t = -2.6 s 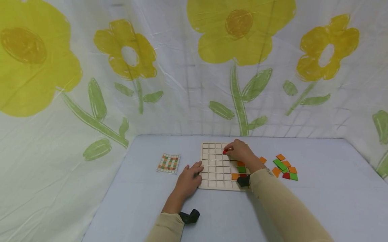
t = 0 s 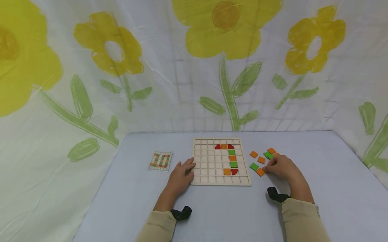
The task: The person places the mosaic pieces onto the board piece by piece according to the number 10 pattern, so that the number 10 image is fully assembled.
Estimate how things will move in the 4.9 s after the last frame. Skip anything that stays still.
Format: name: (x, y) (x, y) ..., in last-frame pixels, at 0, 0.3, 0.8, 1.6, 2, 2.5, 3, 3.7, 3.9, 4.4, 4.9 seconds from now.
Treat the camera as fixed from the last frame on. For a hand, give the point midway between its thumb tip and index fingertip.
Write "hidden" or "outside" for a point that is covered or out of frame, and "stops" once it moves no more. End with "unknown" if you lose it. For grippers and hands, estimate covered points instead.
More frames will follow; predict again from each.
red quarter-circle tile: (259, 165) (248, 164) (229, 162) (217, 169) (220, 171) stops
right hand: (264, 169) (248, 161) (222, 163) (215, 169) (216, 172) (219, 171) (254, 157) (248, 164) stops

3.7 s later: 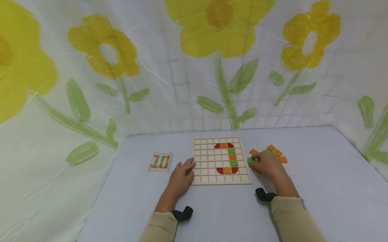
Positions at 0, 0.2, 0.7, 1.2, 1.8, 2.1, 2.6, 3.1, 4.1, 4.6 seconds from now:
green square tile: (250, 161) (251, 160) (252, 167) (251, 161) (221, 164) stops
orange square tile: (253, 152) (253, 152) (253, 152) (253, 152) (253, 152) (253, 152) (253, 152) (253, 152) (251, 153) (240, 152)
right hand: (248, 162) (248, 162) (247, 163) (250, 163) (219, 165) (216, 165) (224, 160) (257, 152) (248, 154) (237, 152)

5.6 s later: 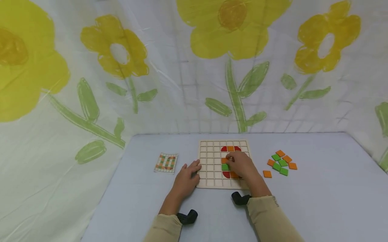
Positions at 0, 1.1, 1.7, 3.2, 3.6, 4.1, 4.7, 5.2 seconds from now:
green square tile: (276, 157) (259, 155) (257, 154) (224, 155) stops
orange square tile: (267, 174) (267, 174) (267, 174) (267, 174) (267, 174) (267, 174) (267, 174) (258, 162)
right hand: (223, 160) (254, 152) (253, 154) (228, 155) (247, 155) (251, 158) (264, 174) (256, 165)

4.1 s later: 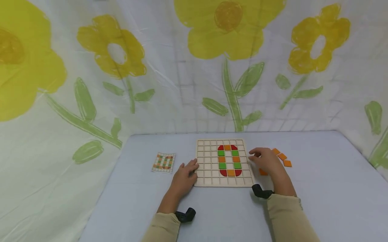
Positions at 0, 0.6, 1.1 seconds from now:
orange square tile: (263, 172) (263, 171) (255, 160)
right hand: (248, 156) (260, 172) (252, 163)

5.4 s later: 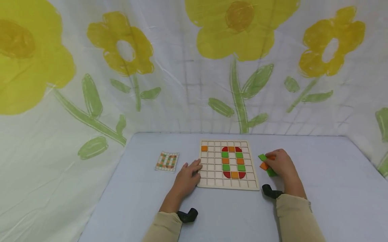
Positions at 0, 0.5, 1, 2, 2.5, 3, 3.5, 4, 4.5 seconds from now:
green square tile: (263, 157) (258, 158) (258, 158) (212, 148) stops
orange square tile: (271, 159) (271, 159) (271, 159) (271, 159) (271, 159) (271, 159) (265, 159) (261, 158) (262, 157)
right hand: (264, 159) (256, 160) (257, 159) (210, 148) (208, 148) (237, 147) (264, 156) (259, 158) (261, 158)

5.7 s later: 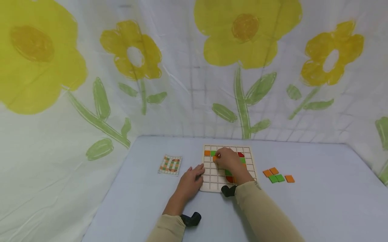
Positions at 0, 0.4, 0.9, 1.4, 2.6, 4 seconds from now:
green square tile: (273, 179) (273, 179) (273, 179) (273, 179) (269, 174) (216, 161)
right hand: (212, 159) (210, 159) (229, 158) (262, 164) (266, 175) (212, 163)

